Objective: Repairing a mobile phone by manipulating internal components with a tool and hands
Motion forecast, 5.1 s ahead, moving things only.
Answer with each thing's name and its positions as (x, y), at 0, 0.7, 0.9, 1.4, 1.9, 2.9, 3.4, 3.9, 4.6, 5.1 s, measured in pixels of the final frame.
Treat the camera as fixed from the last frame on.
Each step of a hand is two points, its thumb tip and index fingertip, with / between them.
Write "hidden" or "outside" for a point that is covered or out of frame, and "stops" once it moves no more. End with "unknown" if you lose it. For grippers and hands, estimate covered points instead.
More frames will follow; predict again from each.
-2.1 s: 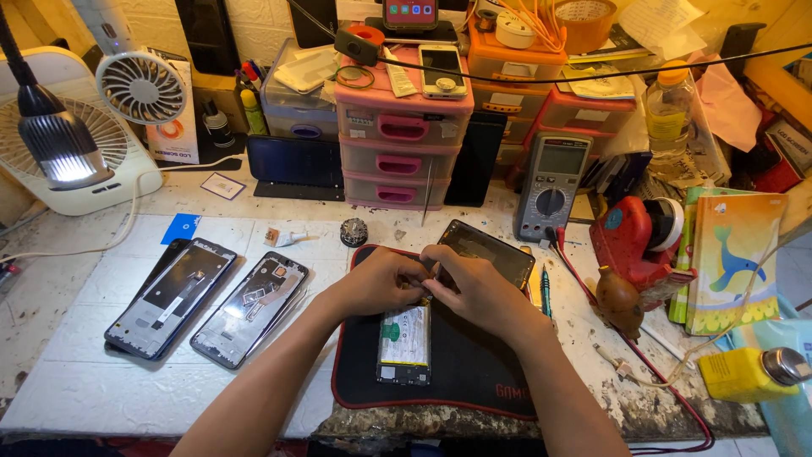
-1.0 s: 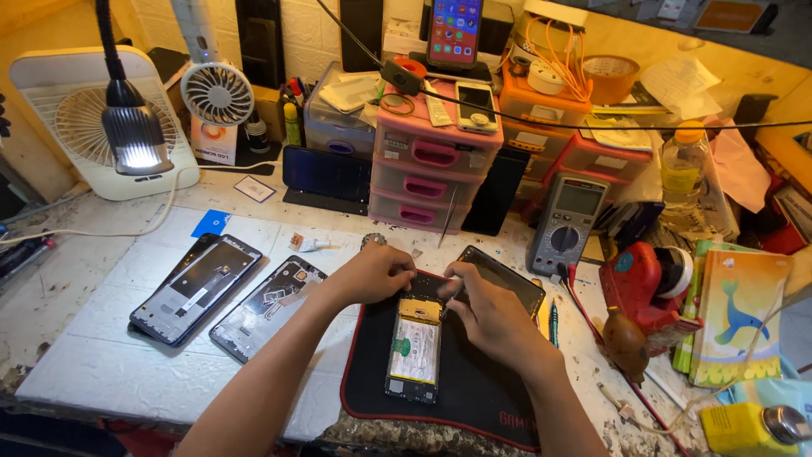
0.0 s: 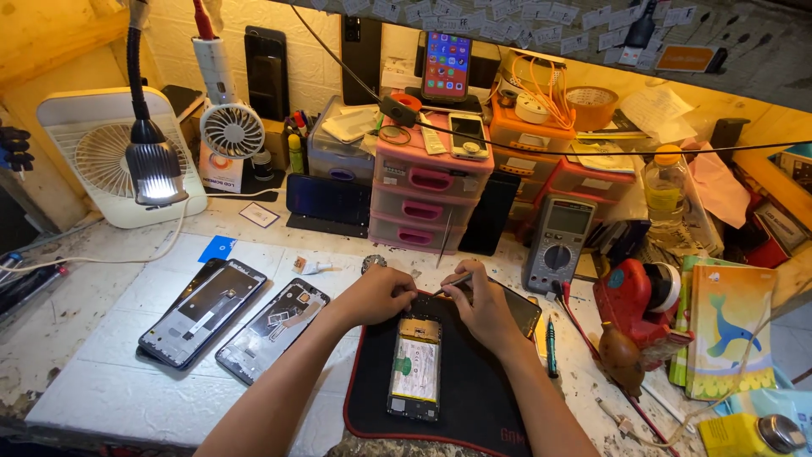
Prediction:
thin silver screwdriver: (449, 284) (457, 282) (461, 281) (461, 284) (461, 283) (445, 298) (444, 297) (440, 297) (435, 279) (424, 277)
left hand: (412, 296)/(415, 302) (425, 296)/(426, 295) (428, 296)/(430, 294) (429, 301)/(433, 297) (428, 295)/(429, 294) (401, 284)/(407, 285) (405, 299)/(413, 300) (400, 291)/(403, 294) (399, 287)/(399, 290) (398, 288)/(396, 292)
right hand: (446, 286)/(456, 275) (450, 284)/(463, 271) (453, 283)/(467, 269) (455, 287)/(466, 270) (452, 284)/(467, 270) (440, 301)/(444, 278) (440, 300)/(442, 277) (437, 301)/(436, 279) (420, 290)/(429, 268) (420, 293)/(411, 267)

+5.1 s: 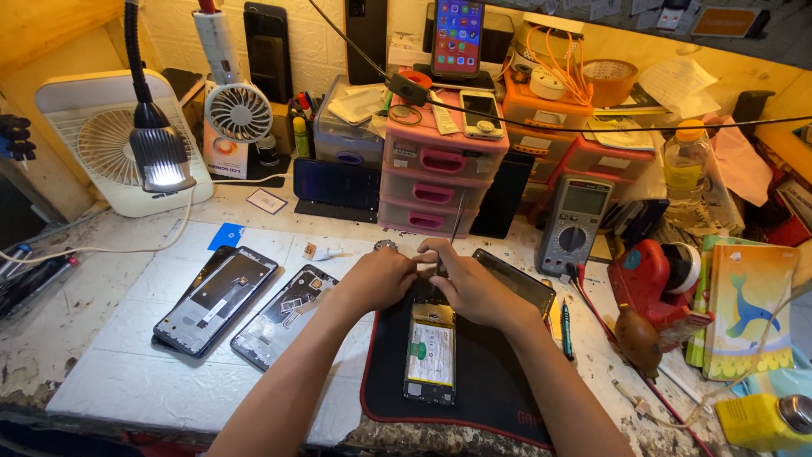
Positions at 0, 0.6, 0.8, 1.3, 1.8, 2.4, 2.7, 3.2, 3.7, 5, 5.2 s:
thin silver screwdriver: (435, 264) (441, 272) (451, 268) (455, 264) (453, 266) (456, 268) (463, 267) (453, 270) (440, 280) stops
left hand: (407, 275)/(405, 279) (416, 286)/(416, 288) (416, 287)/(415, 289) (414, 286)/(417, 288) (426, 286)/(430, 279) (431, 286)/(434, 283) (436, 285)/(438, 282) (436, 292)/(441, 285) (426, 295)/(432, 292) (415, 294)/(414, 294) (414, 294)/(413, 294)
right hand: (431, 280)/(422, 253) (439, 286)/(433, 259) (445, 282)/(445, 254) (450, 274)/(450, 249) (448, 275)/(447, 250) (449, 277)/(450, 251) (455, 271)/(462, 246) (445, 282)/(447, 251) (440, 291)/(433, 262) (426, 281)/(434, 253) (427, 290)/(424, 247)

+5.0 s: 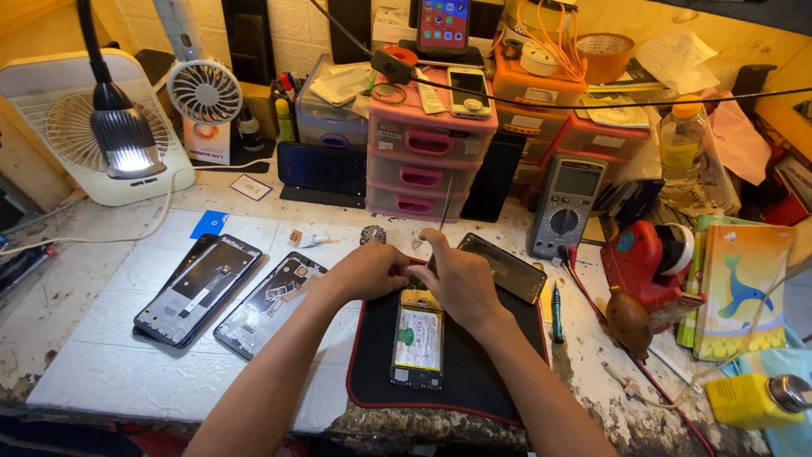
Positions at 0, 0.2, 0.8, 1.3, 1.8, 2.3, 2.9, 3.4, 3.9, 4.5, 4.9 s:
thin silver screwdriver: (430, 260) (428, 259) (422, 264) (443, 251) (441, 255) (449, 250) (455, 259) (432, 276) stops
left hand: (404, 281)/(403, 281) (403, 280)/(402, 280) (403, 282)/(401, 283) (402, 283)/(402, 284) (414, 279)/(413, 275) (419, 267)/(420, 266) (426, 287)/(433, 283) (406, 255)/(410, 253) (405, 254)/(409, 255) (402, 253)/(400, 256) (402, 253)/(398, 258)
right hand: (414, 267)/(422, 238) (415, 276)/(411, 233) (418, 276)/(415, 243) (435, 260)/(438, 235) (433, 265)/(437, 237) (438, 258)/(445, 231) (441, 265)/(453, 240) (429, 285)/(423, 254) (417, 287)/(413, 260) (416, 287)/(416, 263) (423, 289)/(422, 263)

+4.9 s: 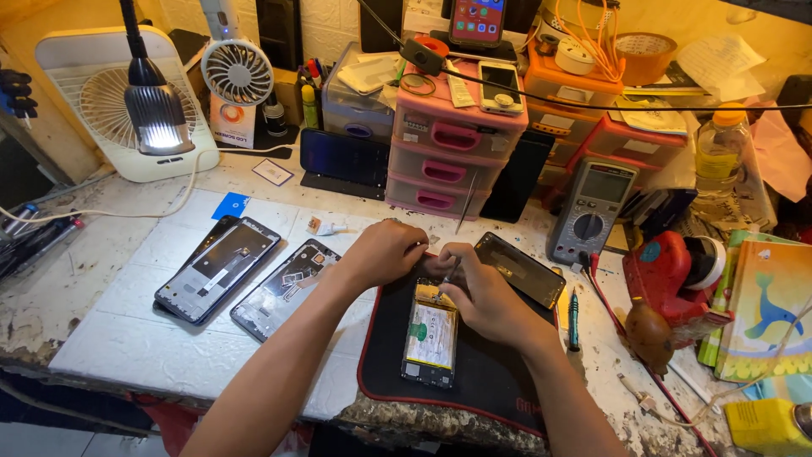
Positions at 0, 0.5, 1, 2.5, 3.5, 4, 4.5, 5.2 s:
thin silver screwdriver: (449, 274) (446, 276) (448, 277) (502, 233) (439, 273) (434, 275) (423, 273) (420, 272)
left hand: (422, 248)/(418, 252) (421, 262)/(425, 258) (424, 262)/(425, 260) (448, 240)/(450, 239) (424, 224)/(422, 232) (426, 227)/(424, 235) (422, 222)/(416, 230) (415, 214)/(411, 220)
right hand: (442, 285)/(443, 259) (441, 283)/(443, 257) (445, 283)/(445, 258) (492, 230)/(523, 220) (433, 281)/(436, 253) (431, 283)/(429, 256) (407, 277)/(418, 253) (415, 286)/(409, 260)

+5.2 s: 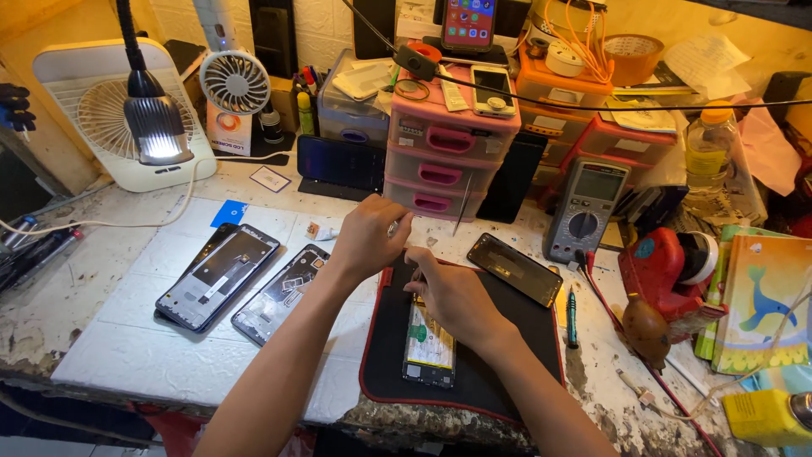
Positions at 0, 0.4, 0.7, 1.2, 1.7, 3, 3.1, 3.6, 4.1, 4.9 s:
opened smartphone with exposed battery: (431, 334) (431, 334) (431, 334) (436, 333) (431, 311) (435, 243) (436, 241) (432, 231) (431, 229) (428, 244)
black phone back cover: (515, 269) (515, 269) (515, 269) (515, 269) (515, 269) (456, 231) (444, 233) (437, 231) (435, 229) (428, 244)
thin silver screwdriver: (417, 274) (474, 264) (532, 324) (557, 338) stops
left hand: (411, 217)/(407, 223) (412, 226)/(408, 230) (409, 237)/(401, 242) (430, 267)/(430, 267) (441, 296)/(436, 255) (418, 215)/(418, 199) (424, 216)/(426, 204) (427, 215)/(426, 203) (428, 216)/(427, 200) (413, 196)/(429, 226)
right hand: (413, 288)/(406, 263) (434, 275)/(438, 226) (497, 319)/(494, 283) (460, 333)/(479, 322) (454, 311)/(479, 309) (476, 244)/(466, 221) (461, 252)/(450, 226) (445, 257)/(437, 223) (441, 265)/(436, 225) (436, 258)/(455, 219)

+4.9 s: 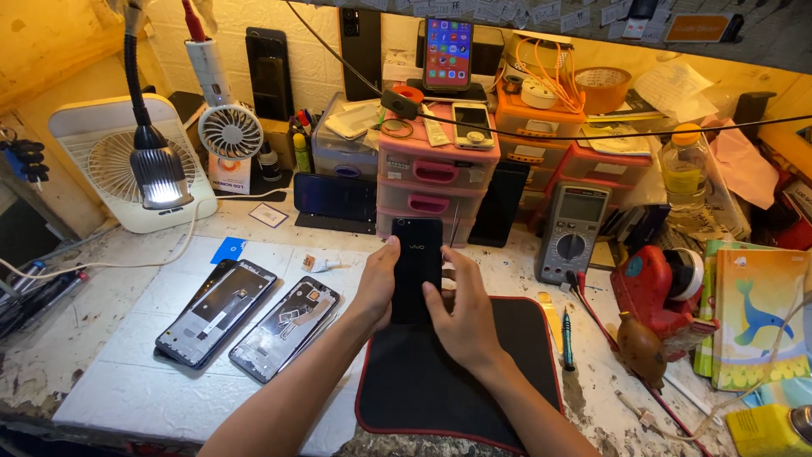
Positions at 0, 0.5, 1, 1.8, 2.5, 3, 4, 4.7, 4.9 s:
opened smartphone with exposed battery: (416, 272) (432, 305) (429, 295) (414, 265) (414, 279) (424, 290) (439, 316) (464, 297) (462, 285)
black phone back cover: (416, 272) (432, 305) (430, 295) (414, 265) (414, 279) (424, 290) (440, 316) (464, 297) (463, 285)
left hand: (400, 226)/(418, 254) (442, 253)/(438, 288) (424, 238)/(423, 274) (386, 238)/(412, 243) (399, 238)/(421, 251) (408, 247)/(421, 275) (458, 256)/(454, 295) (457, 291)/(441, 307) (442, 279)/(434, 293)
right hand: (425, 284)/(442, 246) (470, 260)/(477, 298) (455, 272)/(460, 307) (400, 308)/(429, 336) (418, 300)/(444, 335) (431, 290)/(452, 323) (487, 264)/(478, 309) (506, 254)/(490, 254) (519, 253)/(492, 236)

